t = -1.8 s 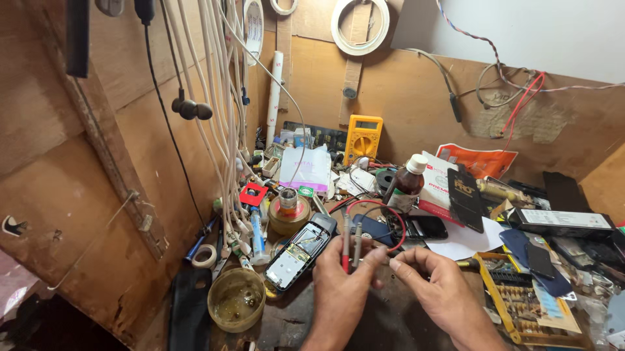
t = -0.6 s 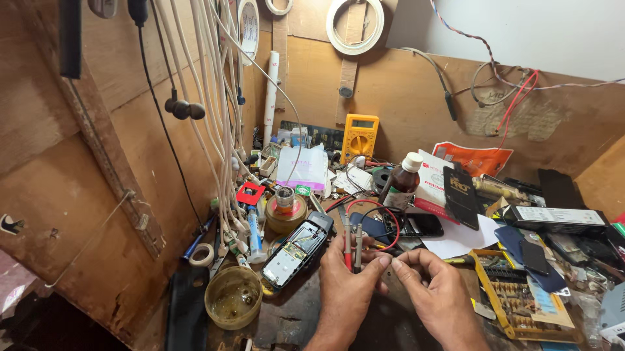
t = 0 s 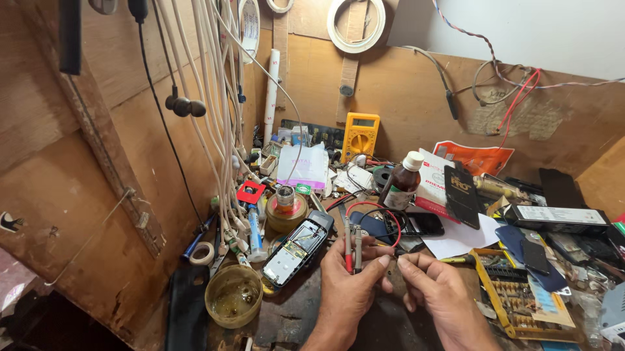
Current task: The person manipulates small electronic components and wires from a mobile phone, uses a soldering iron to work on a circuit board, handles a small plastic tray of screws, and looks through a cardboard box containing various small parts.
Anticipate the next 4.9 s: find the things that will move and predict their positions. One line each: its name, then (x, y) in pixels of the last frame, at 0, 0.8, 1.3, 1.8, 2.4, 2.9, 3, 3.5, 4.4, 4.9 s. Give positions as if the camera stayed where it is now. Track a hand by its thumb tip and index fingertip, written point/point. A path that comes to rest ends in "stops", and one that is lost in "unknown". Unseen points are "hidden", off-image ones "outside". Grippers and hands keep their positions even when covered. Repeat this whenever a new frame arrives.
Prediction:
red multimeter probe: (349, 246) (345, 244) (351, 248) (350, 248) (349, 248) (347, 247) (348, 248) (357, 248) (402, 239) (361, 248)
black multimeter probe: (358, 249) (355, 247) (360, 251) (359, 252) (358, 251) (357, 251) (358, 251) (368, 253) (407, 265) (374, 256)
left hand: (386, 258)/(374, 240) (379, 251)/(370, 243) (387, 259)/(375, 243) (388, 259)/(375, 243) (390, 262)/(374, 245) (388, 261)/(372, 245) (387, 261)/(373, 245) (392, 268)/(376, 252) (397, 277)/(389, 250) (391, 267)/(374, 251)
right hand: (404, 262)/(394, 268) (403, 265)/(395, 270) (403, 264)/(395, 271) (402, 265)/(392, 270) (404, 266)/(398, 271) (408, 264)/(404, 271) (409, 265)/(403, 270) (407, 267)/(400, 274) (412, 264)/(406, 273) (407, 258)/(402, 267)

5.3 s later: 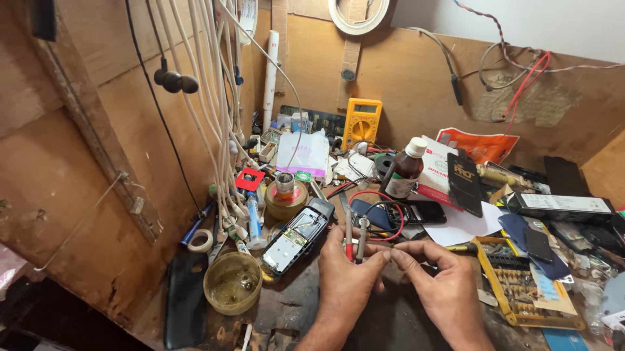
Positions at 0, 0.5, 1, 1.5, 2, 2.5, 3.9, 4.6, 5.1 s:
red multimeter probe: (349, 234) (351, 233) (343, 226) (334, 215) (348, 211) (337, 209) (344, 222) (341, 220) (329, 212)
black multimeter probe: (361, 241) (364, 241) (353, 218) (342, 211) (357, 213) (421, 216) (421, 235) (433, 231) (393, 229)
left hand: (386, 250)/(363, 236) (383, 250)/(365, 238) (355, 217)/(361, 234) (341, 219)/(352, 236) (359, 209)/(369, 211) (348, 209)/(359, 203) (364, 231)/(357, 223) (362, 228)/(355, 223) (352, 219)/(343, 210)
right hand: (397, 254)/(396, 250) (397, 249)/(400, 249) (399, 254)/(405, 258) (387, 253)/(395, 256) (395, 242)/(391, 247) (413, 230)/(406, 231) (400, 244)/(399, 240) (413, 235)/(410, 232) (379, 246)/(386, 237)

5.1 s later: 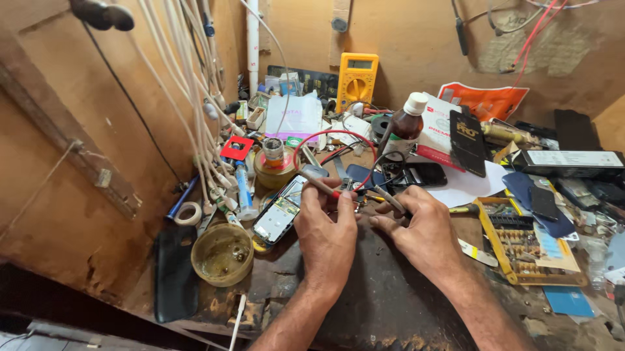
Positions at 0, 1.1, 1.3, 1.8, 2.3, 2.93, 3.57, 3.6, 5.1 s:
red multimeter probe: (321, 185) (332, 192) (347, 197) (344, 199) (338, 198) (337, 186) (343, 190) (343, 190) (333, 191)
black multimeter probe: (391, 201) (394, 202) (399, 199) (401, 199) (409, 199) (398, 209) (399, 205) (401, 205) (425, 240)
left hand: (346, 192)/(336, 183) (348, 198)/(347, 187) (366, 205)/(360, 192) (371, 209)/(358, 198) (368, 209)/(352, 198) (339, 187)/(354, 187) (352, 197)/(351, 186) (353, 198)/(350, 186) (349, 197)/(339, 191)
right hand: (376, 220)/(383, 210) (385, 218)/(389, 214) (385, 214)/(385, 217) (388, 212)/(385, 214) (380, 214)/(380, 217) (378, 225)/(385, 232) (381, 222)/(391, 231) (383, 219)/(392, 229) (410, 237)/(408, 228)

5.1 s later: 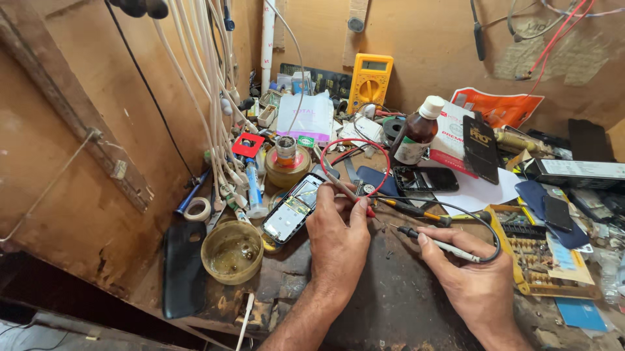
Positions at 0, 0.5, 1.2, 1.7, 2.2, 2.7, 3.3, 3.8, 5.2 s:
red multimeter probe: (347, 192) (348, 193) (352, 194) (354, 195) (355, 194) (346, 189) (357, 205) stops
black multimeter probe: (439, 245) (438, 245) (439, 248) (439, 249) (439, 249) (442, 250) (434, 257) (443, 259) (439, 262)
left hand: (363, 199)/(353, 192) (363, 199)/(354, 192) (368, 200)/(360, 196) (370, 202)/(359, 197) (370, 203)/(359, 196) (367, 201)/(354, 197) (369, 210)/(359, 201) stops
right hand: (423, 242)/(422, 232) (421, 243)/(418, 232) (420, 245)/(418, 236) (420, 244)/(418, 235) (420, 245)/(417, 237) (420, 247)/(423, 239) (420, 245)/(421, 243) (422, 250)/(421, 246) (417, 252)/(418, 248)

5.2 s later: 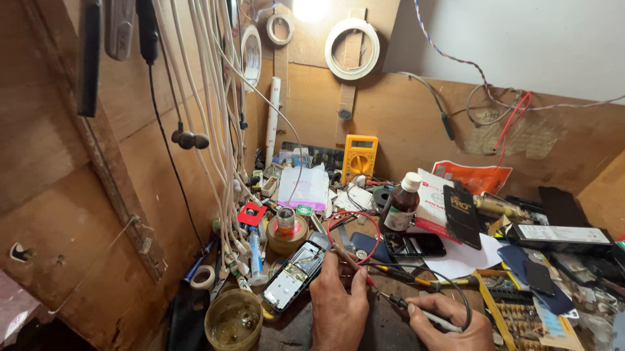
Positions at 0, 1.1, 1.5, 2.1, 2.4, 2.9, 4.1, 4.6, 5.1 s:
red multimeter probe: (352, 263) (349, 263) (349, 264) (350, 264) (350, 264) (348, 264) (347, 264) (348, 262) (355, 250)
black multimeter probe: (430, 316) (428, 317) (428, 318) (429, 316) (428, 316) (430, 313) (428, 314) (428, 311) (429, 293)
left hand: (362, 269)/(353, 262) (361, 270)/(353, 265) (361, 271)/(352, 267) (362, 269)/(352, 260) (361, 270)/(353, 262) (361, 272)/(350, 267) (360, 271)/(350, 265) (361, 270)/(352, 262) (369, 250)/(361, 242)
right hand: (409, 307)/(410, 303) (408, 308)/(409, 308) (409, 309)/(409, 307) (408, 307)/(410, 302) (408, 307)/(411, 303) (410, 306)/(411, 303) (409, 306)/(409, 303) (410, 304)/(411, 301) (412, 294)/(415, 283)

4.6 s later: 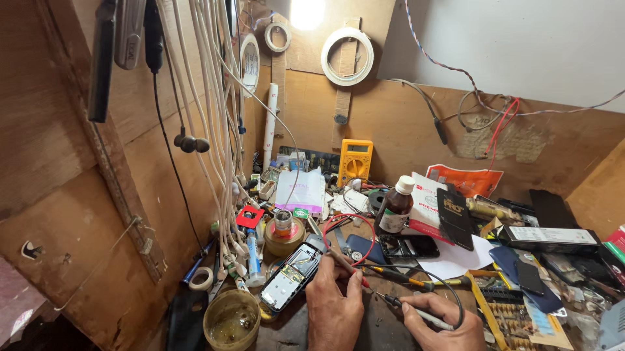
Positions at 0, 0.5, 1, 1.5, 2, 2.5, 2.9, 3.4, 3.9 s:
red multimeter probe: (346, 265) (352, 253) (379, 219) (316, 222) stops
black multimeter probe: (423, 314) (423, 296) (395, 247) (328, 213) stops
left hand: (358, 271)/(349, 264) (367, 252)/(359, 244) (390, 225)/(378, 228) (338, 241)/(327, 219) (353, 314)/(333, 269) (337, 331)/(315, 279) (335, 334)/(322, 292) (467, 277)/(464, 270) (483, 292)/(474, 292)
right hand: (406, 306)/(406, 302) (407, 295)/(410, 285) (382, 266)/(386, 260) (389, 313)/(395, 306) (366, 323)/(380, 316) (363, 319)/(374, 316) (489, 321)/(496, 320) (517, 321)/(583, 316) (506, 288)/(535, 259)

